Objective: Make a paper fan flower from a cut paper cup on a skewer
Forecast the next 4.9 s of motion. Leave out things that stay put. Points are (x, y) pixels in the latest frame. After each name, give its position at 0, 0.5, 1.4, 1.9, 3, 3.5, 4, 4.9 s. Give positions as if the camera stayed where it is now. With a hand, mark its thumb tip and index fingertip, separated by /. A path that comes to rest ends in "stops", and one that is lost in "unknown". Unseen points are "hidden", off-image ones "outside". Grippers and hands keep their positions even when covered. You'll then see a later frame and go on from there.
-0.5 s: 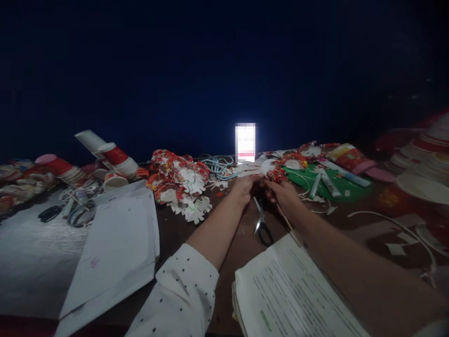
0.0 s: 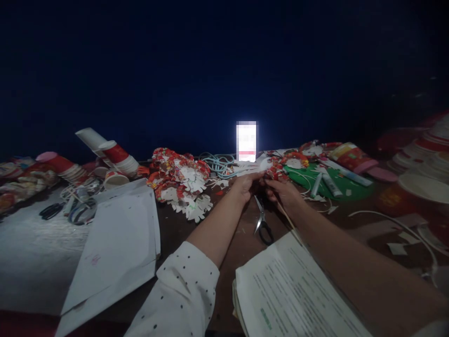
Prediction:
wooden skewer: (283, 212) (285, 210) (284, 208) (281, 209) (282, 212) (278, 213) (278, 212) (274, 213)
right hand: (263, 180)/(264, 178) (268, 176)/(273, 176) (262, 178)/(264, 176) (263, 178)/(264, 178) (263, 180)/(259, 176) (262, 180)/(257, 183) (266, 173)/(261, 181) (262, 179)/(257, 182)

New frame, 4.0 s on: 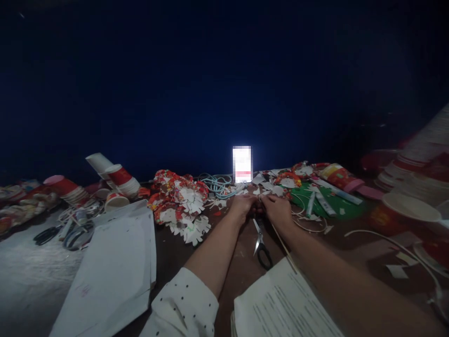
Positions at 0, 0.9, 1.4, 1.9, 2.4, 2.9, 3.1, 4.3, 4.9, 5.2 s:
right hand: (262, 194)/(258, 201) (258, 199)/(254, 202) (259, 201)/(253, 201) (261, 201)/(255, 202) (261, 201)/(253, 198) stops

